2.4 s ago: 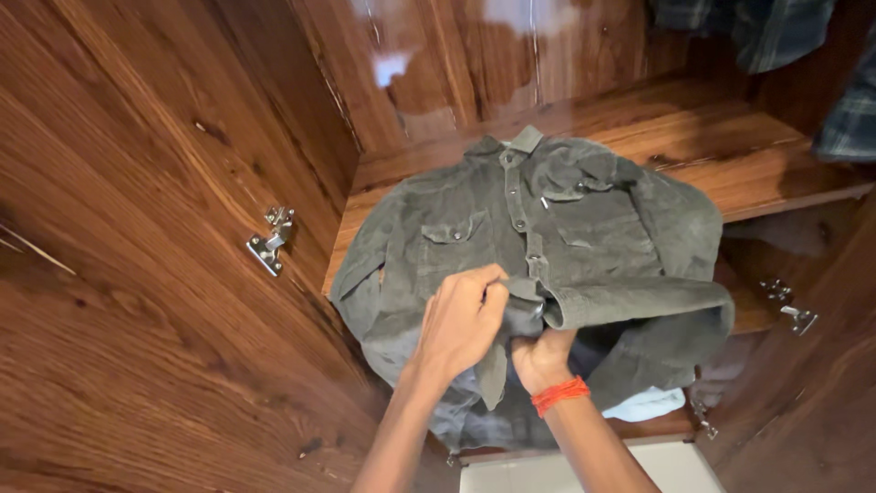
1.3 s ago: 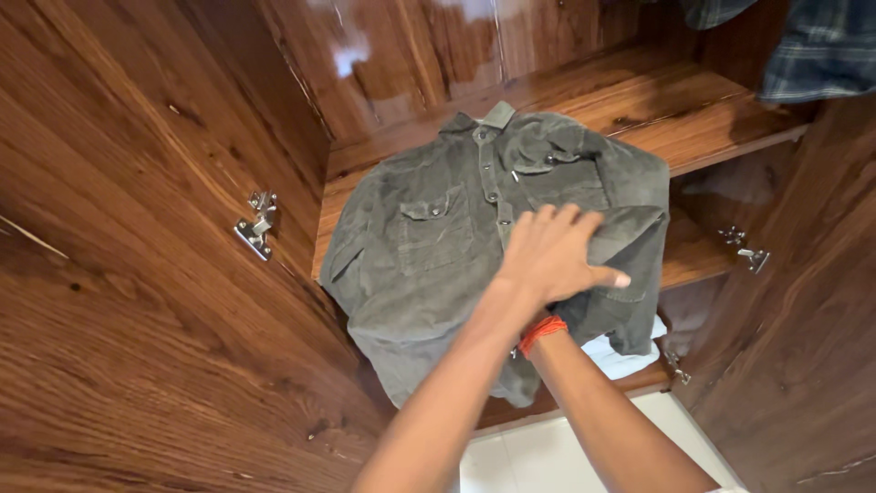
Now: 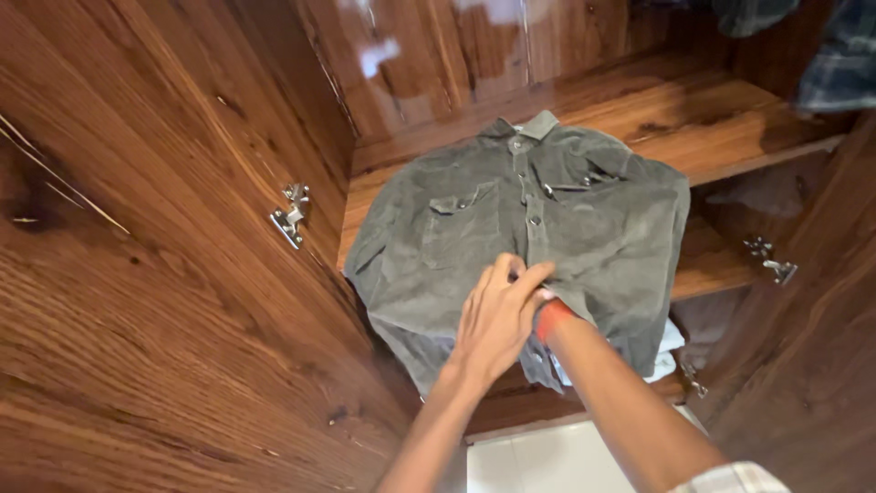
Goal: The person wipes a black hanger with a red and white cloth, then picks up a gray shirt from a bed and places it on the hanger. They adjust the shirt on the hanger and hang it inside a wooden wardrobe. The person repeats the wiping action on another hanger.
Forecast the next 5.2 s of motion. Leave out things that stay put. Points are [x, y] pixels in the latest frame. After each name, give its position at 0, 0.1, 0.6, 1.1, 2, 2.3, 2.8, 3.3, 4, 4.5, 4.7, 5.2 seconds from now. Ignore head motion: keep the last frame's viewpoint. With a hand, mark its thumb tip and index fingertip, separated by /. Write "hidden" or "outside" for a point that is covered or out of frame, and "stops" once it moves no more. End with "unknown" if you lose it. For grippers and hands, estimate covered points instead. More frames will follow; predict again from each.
gray button-up shirt: [520, 244] [518, 243] [528, 271] [515, 256] [508, 267] [505, 267] [501, 269] [516, 271] [544, 290] [568, 333] [594, 348] [621, 352]
left hand: [549, 294]/[550, 268] [525, 278]/[537, 259] [506, 263]/[501, 244] [510, 258]/[503, 217] [455, 284]/[456, 264] [451, 279]/[448, 275] [465, 223]/[465, 209] [521, 192]/[507, 182] [561, 176]/[558, 181] [531, 234]/[547, 224] [556, 240]/[565, 238] [559, 199]/[560, 197]
right hand: [498, 289]/[485, 293] [504, 290]/[503, 289] [486, 307]/[478, 304] [493, 356]/[484, 353] [510, 267]/[518, 252] [505, 258]/[517, 249] [512, 266]/[509, 249] [527, 270]/[565, 259] [568, 283]/[594, 289] [614, 305]/[649, 299] [646, 315]/[686, 306] [691, 343]/[688, 357]

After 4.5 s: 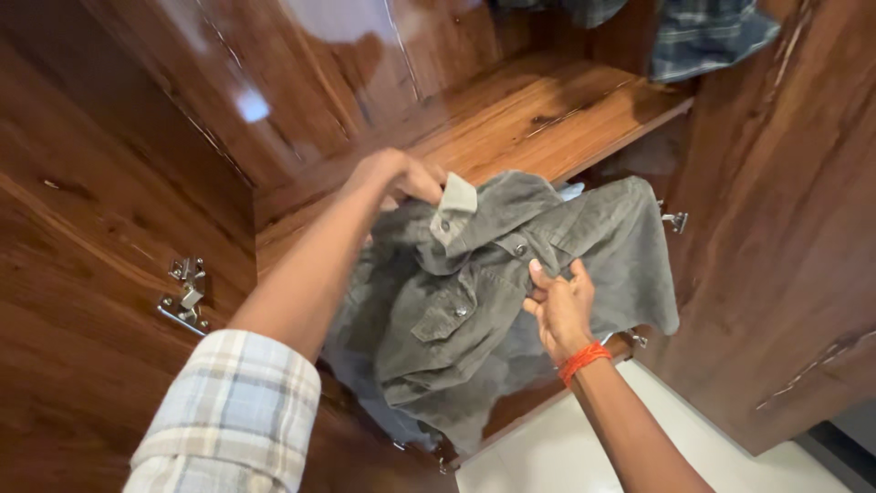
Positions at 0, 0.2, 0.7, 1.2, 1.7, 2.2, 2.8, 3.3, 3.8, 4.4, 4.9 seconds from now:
gray button-up shirt: [500, 301] [525, 308] [549, 306] [578, 315] [552, 344] [552, 335] [539, 322] [552, 349] [603, 321] [560, 328] [585, 362]
black hanger with metal hook: hidden hidden hidden hidden hidden hidden hidden hidden [439, 220] [477, 230] [462, 238]
left hand: [446, 215]/[458, 202] [469, 216]/[477, 212] [464, 175]/[464, 174] [485, 163]/[491, 154] [488, 208]/[495, 201] [454, 221]/[471, 207] [429, 195]/[435, 197] [441, 200]/[446, 203] [420, 183]/[429, 192] [463, 190]/[472, 204] [450, 196]/[457, 197]
right hand: [534, 264]/[561, 252] [562, 267]/[592, 251] [605, 282]/[605, 294] [653, 224]/[697, 206] [600, 224]/[598, 218] [583, 218]/[581, 208] [669, 251]/[666, 231] [599, 264]/[594, 260] [718, 222]/[720, 190] [646, 228]/[637, 217] [654, 214]/[661, 199]

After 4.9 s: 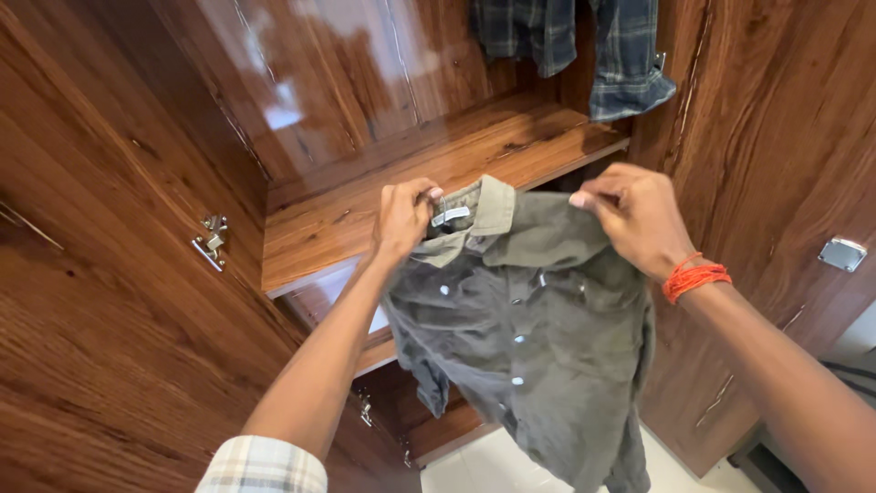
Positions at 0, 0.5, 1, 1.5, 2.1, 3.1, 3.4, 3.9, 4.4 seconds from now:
gray button-up shirt: [527, 322] [506, 304] [531, 323] [530, 357] [564, 312] [576, 319] [560, 326] [598, 318] [553, 319]
black hanger with metal hook: [438, 226] [448, 230] [456, 235] [521, 262] [542, 218] [604, 213] [617, 209] [620, 195] [605, 241]
left hand: [430, 191]/[436, 193] [430, 186]/[434, 203] [453, 198]/[456, 218] [502, 210]/[504, 223] [466, 230]/[459, 215] [486, 220]/[485, 214] [469, 201]/[462, 191] [460, 264]/[460, 264] [431, 229]/[434, 225]
right hand: [573, 203]/[581, 194] [577, 238]/[580, 219] [610, 245]/[604, 229] [596, 280]/[601, 254] [605, 236]/[583, 203] [588, 177]/[584, 187] [601, 172]/[598, 184] [598, 166]/[593, 174] [599, 215]/[583, 218]

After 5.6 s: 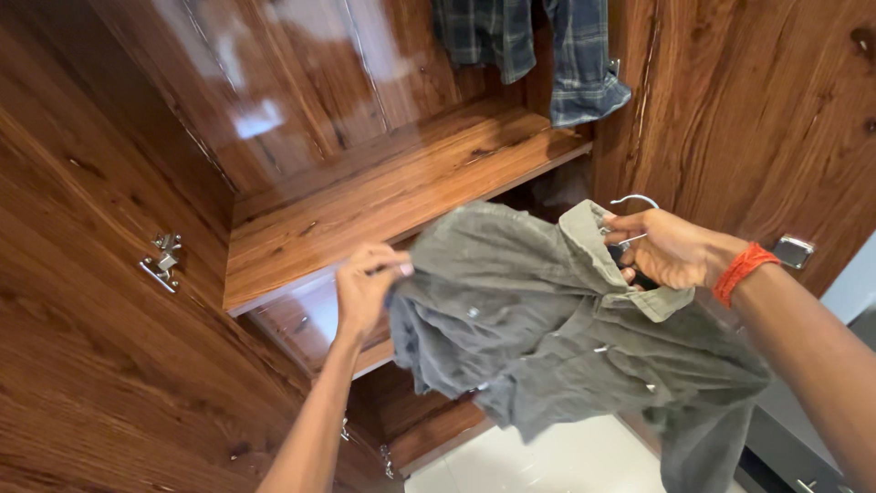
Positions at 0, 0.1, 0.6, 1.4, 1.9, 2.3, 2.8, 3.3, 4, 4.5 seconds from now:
gray button-up shirt: [568, 336] [572, 340] [583, 348] [590, 367] [581, 352] [547, 344] [548, 336] [550, 328] [559, 312] [548, 321]
black hanger with metal hook: [620, 255] [619, 264] [635, 290] [589, 277] [552, 255] [510, 237] [518, 239] [521, 223] [513, 213] [519, 210]
left hand: [407, 276]/[404, 267] [421, 292]/[417, 290] [442, 252]/[441, 254] [432, 307]/[433, 294] [493, 270]/[489, 254] [457, 259]/[455, 245] [473, 259]/[462, 242] [469, 256]/[464, 242] [473, 247]/[460, 234] [470, 234]/[467, 226]
right hand: [610, 226]/[602, 244] [599, 240]/[595, 251] [608, 288]/[601, 288] [564, 275]/[544, 274] [532, 263]/[521, 250] [628, 242]/[623, 215] [611, 244]/[590, 228] [646, 193]/[655, 199] [605, 186]/[616, 179] [579, 184]/[610, 162]

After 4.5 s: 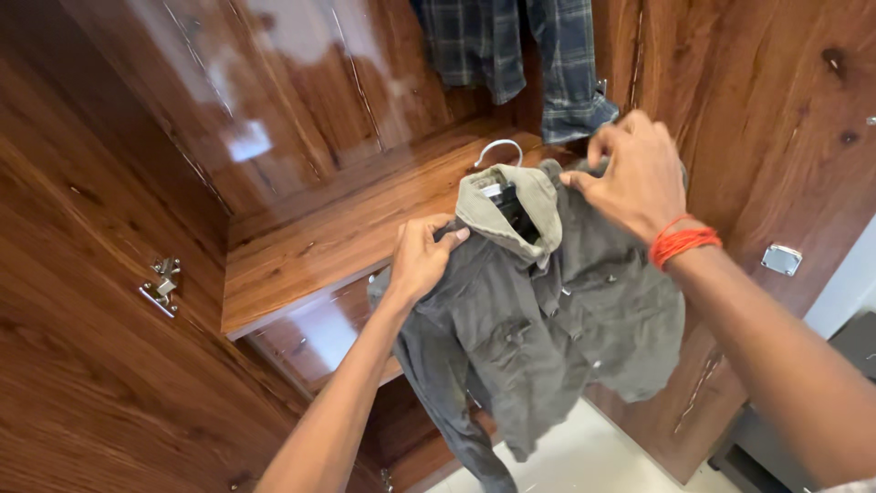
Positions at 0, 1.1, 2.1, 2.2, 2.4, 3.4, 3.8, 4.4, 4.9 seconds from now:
gray button-up shirt: [541, 312] [555, 326] [547, 315] [552, 315] [558, 322] [556, 328] [553, 321] [503, 305] [498, 306]
black hanger with metal hook: [511, 208] [536, 206] [529, 198] [529, 198] [527, 201] [519, 209] [516, 190] [432, 181] [435, 165]
left hand: [464, 232]/[461, 225] [438, 231]/[429, 216] [431, 225]/[430, 213] [434, 226]/[435, 209] [445, 226]/[456, 203] [525, 211]/[517, 205] [517, 193]/[507, 186] [435, 184]/[421, 174] [437, 173]/[422, 165]
right hand: [566, 182]/[594, 161] [579, 214]/[567, 192] [556, 135]/[553, 155] [557, 134]/[553, 158] [551, 136]/[547, 159] [540, 162]/[542, 165] [574, 194]/[572, 185] [677, 170]/[669, 172] [599, 159]/[602, 154]

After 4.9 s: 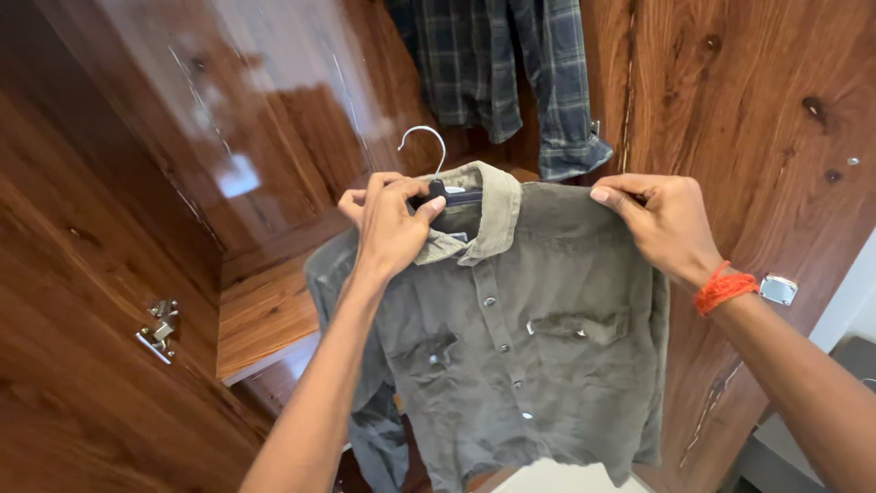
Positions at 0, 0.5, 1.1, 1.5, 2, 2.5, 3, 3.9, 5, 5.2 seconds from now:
gray button-up shirt: [500, 336] [515, 340] [488, 327] [512, 313] [528, 310] [532, 286] [503, 290] [411, 265] [397, 275] [399, 273]
black hanger with metal hook: [441, 197] [446, 208] [451, 186] [446, 155] [480, 147] [453, 124] [450, 149] [334, 118] [340, 201] [344, 197]
left hand: [442, 205]/[428, 197] [448, 205]/[440, 198] [450, 181]/[444, 172] [348, 194]/[322, 173] [321, 229]/[333, 210] [349, 204]/[346, 198] [339, 208]/[332, 197] [240, 186]/[236, 184] [278, 245]/[276, 233] [302, 234]/[292, 225]
right hand: [597, 194]/[600, 190] [610, 218]/[610, 201] [556, 215]/[566, 189] [555, 168]/[562, 152] [601, 156]/[602, 161] [582, 122]/[590, 119] [568, 151]/[581, 136] [440, 103]/[447, 88] [405, 194]/[405, 177] [370, 214]/[383, 194]

